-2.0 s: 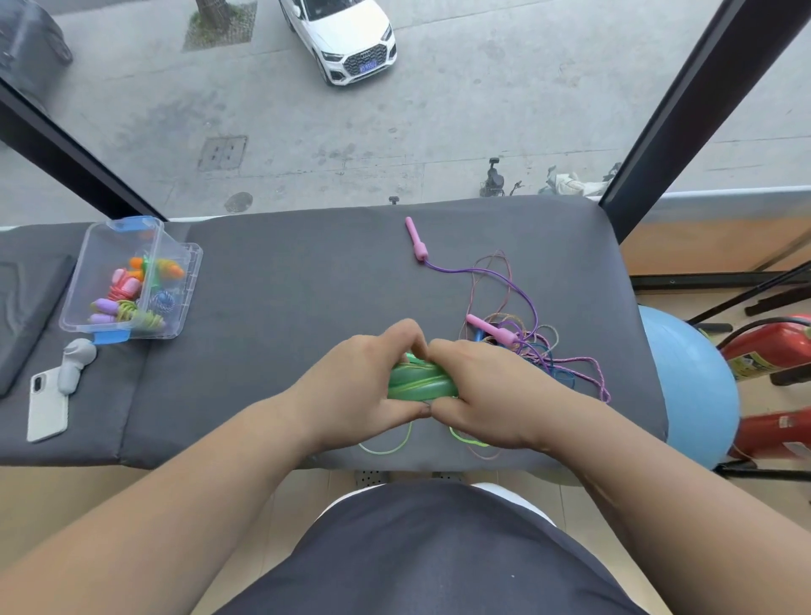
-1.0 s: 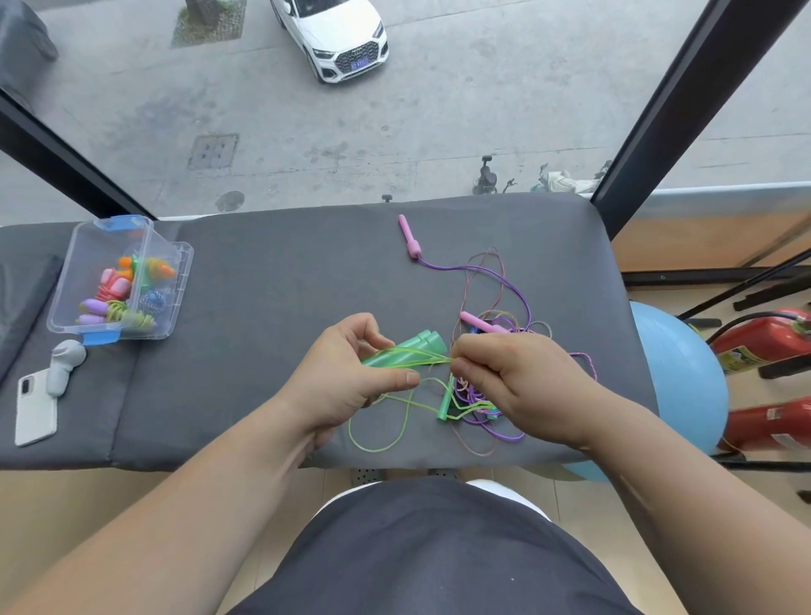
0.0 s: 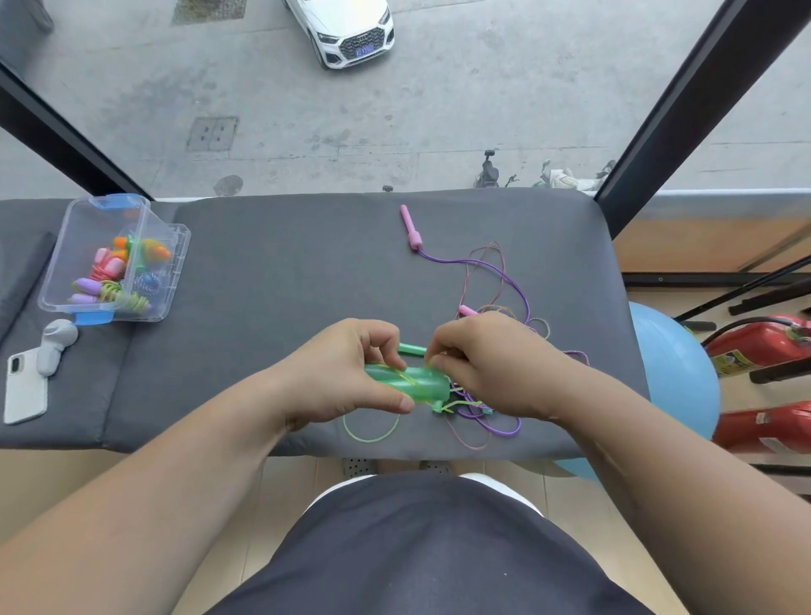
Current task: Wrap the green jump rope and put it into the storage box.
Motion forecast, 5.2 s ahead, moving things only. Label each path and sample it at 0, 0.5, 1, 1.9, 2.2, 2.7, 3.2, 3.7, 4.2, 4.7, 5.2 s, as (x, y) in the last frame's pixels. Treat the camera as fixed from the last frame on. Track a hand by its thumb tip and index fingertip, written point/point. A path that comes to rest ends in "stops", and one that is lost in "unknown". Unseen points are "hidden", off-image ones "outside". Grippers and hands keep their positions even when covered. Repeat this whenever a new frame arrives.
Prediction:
green jump rope with translucent handles: (412, 384) (398, 309) (419, 407) (415, 323) (418, 402) (400, 376) (406, 358) (410, 315) (418, 320) (414, 385) (409, 337)
left hand: (417, 413)/(388, 378) (405, 321)/(364, 312) (413, 434)/(393, 394) (418, 340)/(382, 325) (412, 421)/(392, 386) (409, 399)/(383, 378) (412, 372)/(397, 356) (417, 333)/(381, 317) (415, 339)/(383, 321) (417, 410)/(389, 380) (415, 357)/(397, 336)
right hand: (435, 352)/(433, 365) (469, 348)/(474, 356) (433, 373)/(446, 380) (456, 352)/(448, 349) (428, 388)/(442, 395) (415, 357)/(414, 367) (429, 344)/(422, 354) (434, 330)/(448, 340) (441, 355)/(439, 361) (412, 349)/(420, 358) (428, 342)/(419, 339)

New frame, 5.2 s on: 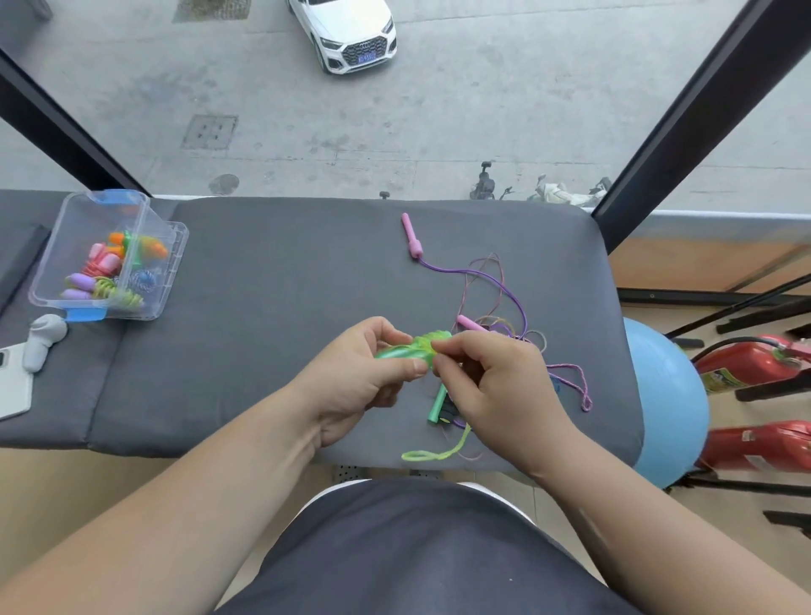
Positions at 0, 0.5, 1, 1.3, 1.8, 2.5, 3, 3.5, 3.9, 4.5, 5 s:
green jump rope with translucent handles: (418, 349) (442, 337) (450, 433) (409, 390) (423, 355) (457, 321) (438, 420) (409, 360) (449, 317) (459, 409) (424, 395)
left hand: (423, 368)/(406, 347) (441, 352)/(409, 337) (437, 436)/(425, 406) (417, 397)/(382, 378) (423, 361)/(392, 345) (451, 333)/(437, 320) (424, 417)/(417, 395) (419, 368)/(396, 356) (429, 324)/(413, 322) (443, 392)/(431, 382) (416, 390)/(402, 375)
right hand: (438, 354)/(429, 351) (461, 370)/(463, 378) (436, 394)/(452, 398) (416, 369)/(413, 387) (438, 347)/(435, 356) (454, 365)/(446, 376) (435, 388)/(447, 388) (429, 360)/(415, 355) (450, 343)/(453, 349) (457, 403)/(461, 413) (426, 357)/(428, 373)

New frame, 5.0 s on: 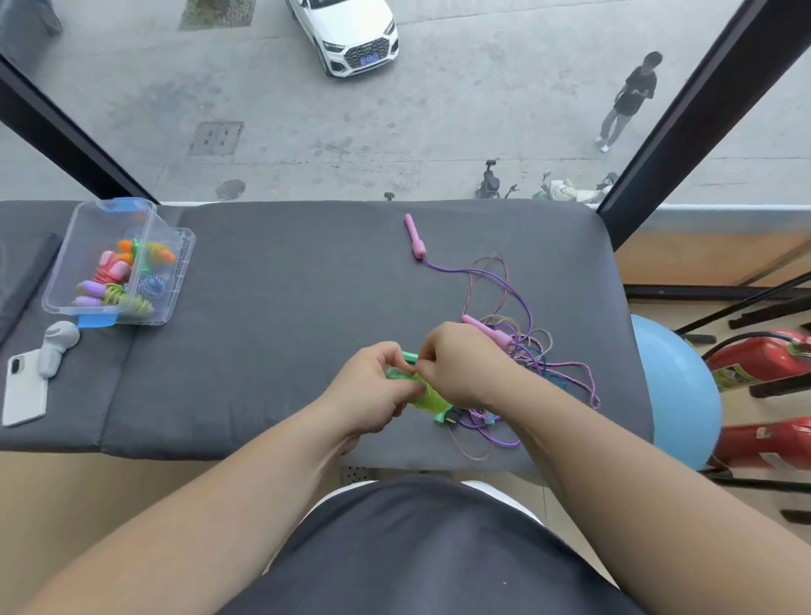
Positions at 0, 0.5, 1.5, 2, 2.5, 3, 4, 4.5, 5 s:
green jump rope with translucent handles: (426, 396) (428, 328) (393, 384) (330, 368) (192, 312) (92, 314) outside outside outside
left hand: (417, 391)/(403, 376) (412, 330)/(392, 332) (391, 375)/(378, 376) (329, 361)/(329, 377) (207, 308)/(209, 317) (102, 274)/(110, 298) outside/(37, 345) outside/(41, 362) outside
right hand: (427, 357)/(430, 373) (442, 358)/(430, 343) (396, 360)/(387, 353) (329, 372)/(329, 366) (200, 313)/(197, 315) (89, 293)/(71, 293) outside outside outside

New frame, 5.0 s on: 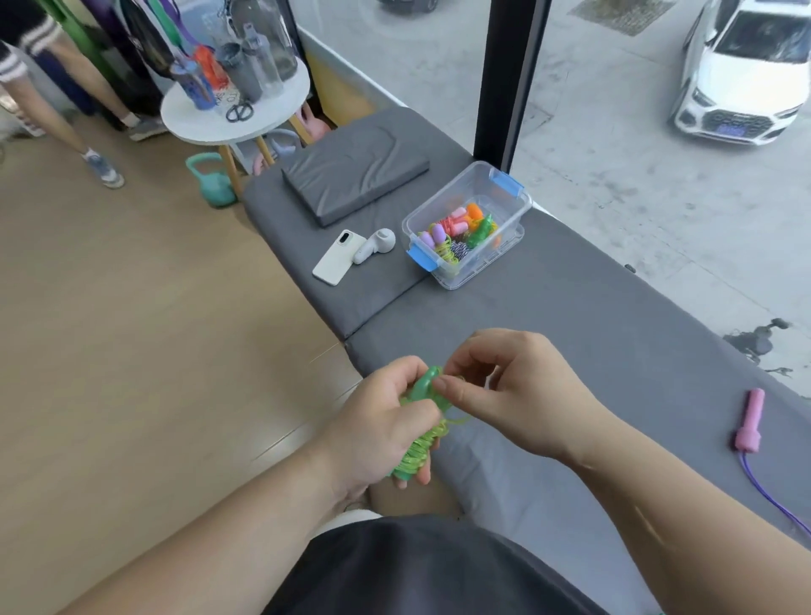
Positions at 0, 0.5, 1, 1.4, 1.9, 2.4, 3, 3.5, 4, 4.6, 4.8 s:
green jump rope with translucent handles: (422, 429) (322, 355) (259, 313) (312, 260) (401, 242) (451, 235) (460, 263) (460, 260) (451, 248) stops
left hand: (433, 412)/(437, 407) (308, 312)/(311, 330) (240, 269)/(246, 277) (305, 220)/(308, 228) (407, 203)/(408, 211) (450, 221)/(455, 216) (465, 241)/(467, 237) (467, 240)/(471, 231) (461, 224)/(461, 223) (402, 314)/(401, 314) (417, 371)/(416, 368)
right hand: (438, 382)/(450, 386) (305, 315)/(319, 325) (237, 278)/(249, 289) (300, 214)/(316, 218) (405, 206)/(418, 214) (447, 217)/(463, 210) (472, 238)/(485, 231) (471, 240)/(486, 233) (465, 253)/(483, 249) (413, 394)/(444, 407) (405, 493)/(434, 510)

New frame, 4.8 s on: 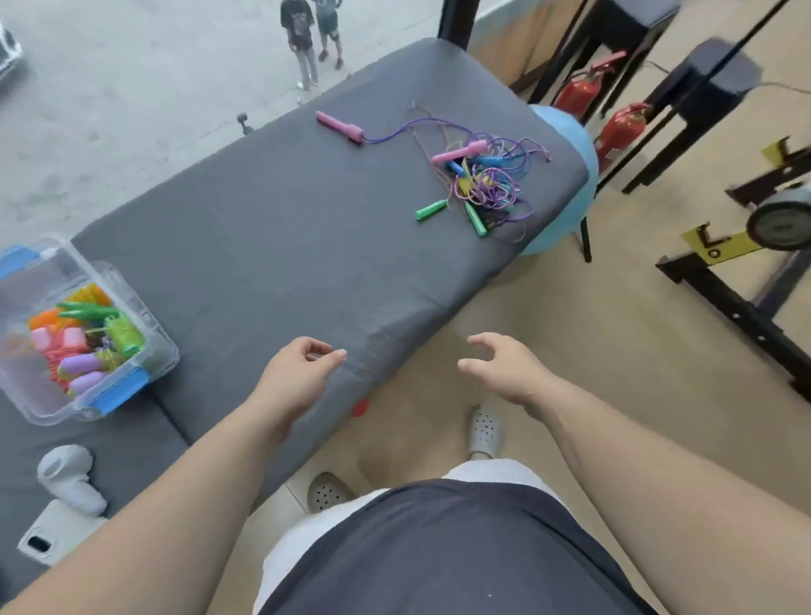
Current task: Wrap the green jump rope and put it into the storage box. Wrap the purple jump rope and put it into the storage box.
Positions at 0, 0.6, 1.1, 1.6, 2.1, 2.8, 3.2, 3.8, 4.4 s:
purple jump rope with pink handles: (473, 155) (473, 155) (473, 155) (487, 178) (526, 145) (529, 49) (509, 80) (555, 59) (542, 90)
left hand: (341, 348)/(335, 352) (556, 252)/(541, 255) (533, 163)/(514, 166) (507, 153)/(491, 143) (551, 110)/(544, 111) outside (529, 59)/(530, 58) outside (580, 25)/(570, 41)
right hand: (462, 359)/(468, 338) (637, 263)/(629, 251) (597, 175)/(589, 172) (512, 151)/(515, 154) (553, 98)/(566, 102) (634, 64)/(643, 63) outside/(665, 18) (629, 95)/(613, 96) outside

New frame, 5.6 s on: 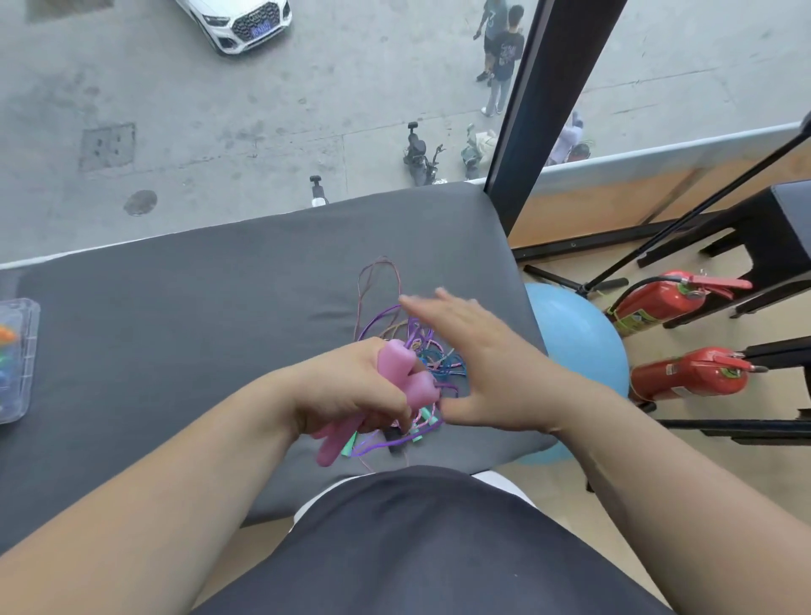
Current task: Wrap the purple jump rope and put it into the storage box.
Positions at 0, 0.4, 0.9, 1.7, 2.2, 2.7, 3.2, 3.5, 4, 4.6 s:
purple jump rope with pink handles: (393, 383) (402, 364) (392, 370) (421, 390) (427, 410) (204, 437) outside outside outside outside
left hand: (401, 414)/(398, 403) (411, 401)/(412, 370) (383, 414)/(394, 393) (419, 402)/(414, 394) (412, 422)/(405, 414) (234, 466)/(244, 434) (59, 469)/(19, 477) outside outside (22, 499)/outside
right hand: (433, 399)/(401, 313) (445, 358)/(472, 379) (430, 319)/(460, 354) (415, 390)/(408, 357) (413, 401)/(420, 402) (261, 420)/(282, 437) (30, 546)/(73, 531) outside/(18, 474) outside (48, 544)/(57, 518)

